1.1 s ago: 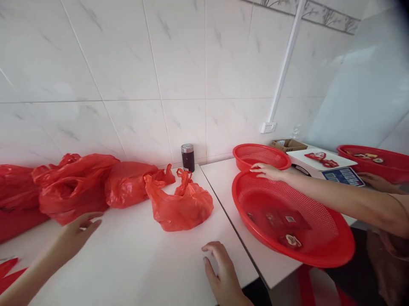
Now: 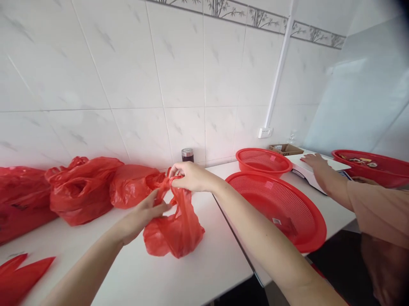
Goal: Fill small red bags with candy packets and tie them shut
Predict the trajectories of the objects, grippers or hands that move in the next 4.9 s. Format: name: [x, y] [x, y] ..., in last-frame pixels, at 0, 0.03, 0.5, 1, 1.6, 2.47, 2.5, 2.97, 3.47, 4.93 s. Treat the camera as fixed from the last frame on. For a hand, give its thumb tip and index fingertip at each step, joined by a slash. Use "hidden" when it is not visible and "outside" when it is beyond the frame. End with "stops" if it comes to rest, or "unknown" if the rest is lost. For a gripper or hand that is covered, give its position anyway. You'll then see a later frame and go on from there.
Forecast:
small red plastic bag: [174, 228] [174, 230] [169, 235] [168, 239] [175, 254] [173, 244] [174, 245] [175, 243] [177, 240] outside
right hand: [175, 184]/[171, 181] [172, 186]/[167, 183] [169, 202]/[173, 204] [174, 205]/[167, 205] [171, 224]/[170, 226] [182, 222]/[180, 222] [183, 221]/[181, 222] [191, 216]/[188, 217] [193, 211]/[188, 212] [195, 211]/[197, 208]

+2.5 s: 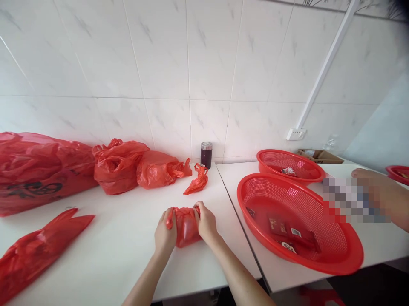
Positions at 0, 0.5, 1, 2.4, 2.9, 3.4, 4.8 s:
small red plastic bag: [186, 227] [187, 226] [188, 224] outside outside outside hidden
small red plastic bag: [197, 181] [197, 181] [197, 181] [197, 181] [197, 181] [197, 181] [176, 241]
left hand: [172, 212]/[177, 213] [169, 222]/[175, 214] [165, 224]/[174, 211] outside [40, 228]/[27, 228] [5, 243]/outside [170, 212]/[175, 207]
right hand: [197, 208]/[194, 208] [204, 205]/[201, 206] [207, 201]/[201, 201] [209, 201]/[210, 199] [208, 202]/[210, 199] [207, 200]/[206, 198] [194, 214]/[189, 210]

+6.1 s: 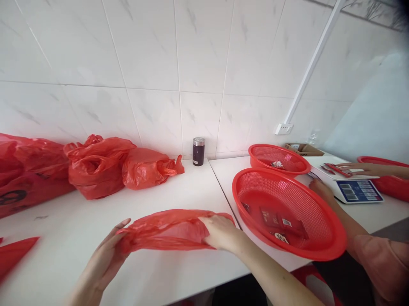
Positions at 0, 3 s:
small red plastic bag: [174, 231] [220, 265]
bunch of red candy packets: [281, 225] [201, 260]
left hand: [130, 230]/[130, 220] [188, 251]/[186, 221]
right hand: [209, 235]/[196, 223] [217, 267]/[202, 256]

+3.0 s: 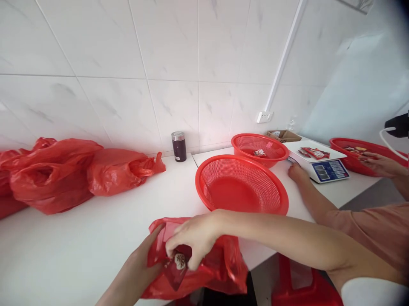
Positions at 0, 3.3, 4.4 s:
small red plastic bag: [201, 263] [100, 260] [141, 242]
left hand: [164, 256]/[164, 223] [110, 195]/[127, 206] [121, 216]/[135, 205]
right hand: [192, 271]/[176, 262] [134, 196]/[132, 179] [130, 209]/[125, 208]

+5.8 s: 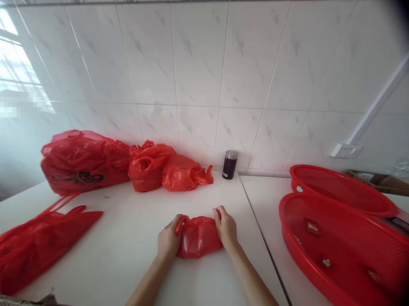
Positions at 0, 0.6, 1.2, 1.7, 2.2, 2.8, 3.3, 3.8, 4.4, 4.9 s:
small red plastic bag: [199, 237] [198, 226] [198, 229] [206, 231] [210, 233] [211, 233] [214, 239] [210, 238] [184, 228] [81, 228]
left hand: [179, 223]/[185, 221] [181, 213]/[184, 213] [179, 228]/[186, 223] [187, 233]/[199, 217] [201, 245]/[207, 242] [189, 244]/[197, 233] [191, 247]/[197, 250] [172, 215]/[175, 213] [181, 219]/[182, 220] [112, 203]/[109, 199]
right hand: [214, 210]/[214, 215] [216, 202]/[217, 203] [215, 214]/[218, 217] [215, 206]/[216, 220] unknown

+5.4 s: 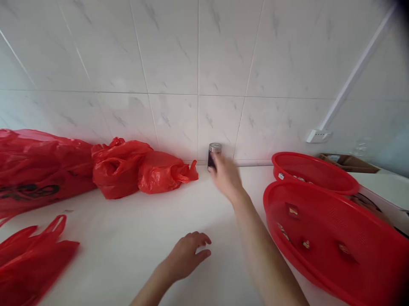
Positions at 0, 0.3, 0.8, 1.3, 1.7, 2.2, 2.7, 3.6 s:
small red plastic bag: hidden [184, 174] [185, 175] [190, 163] [207, 184] [222, 219] [217, 225] [189, 258]
red bag stuffed with spare bags: [160, 173] [160, 173] [157, 172] [158, 171] [161, 170] [165, 167] [169, 172] [169, 172]
left hand: [205, 251]/[210, 246] [183, 235]/[188, 223] [165, 189]/[169, 177] [164, 193]/[170, 183] [184, 195]/[176, 178] [189, 178]/[176, 167] [216, 233]/[214, 238] [167, 226]/[164, 229]

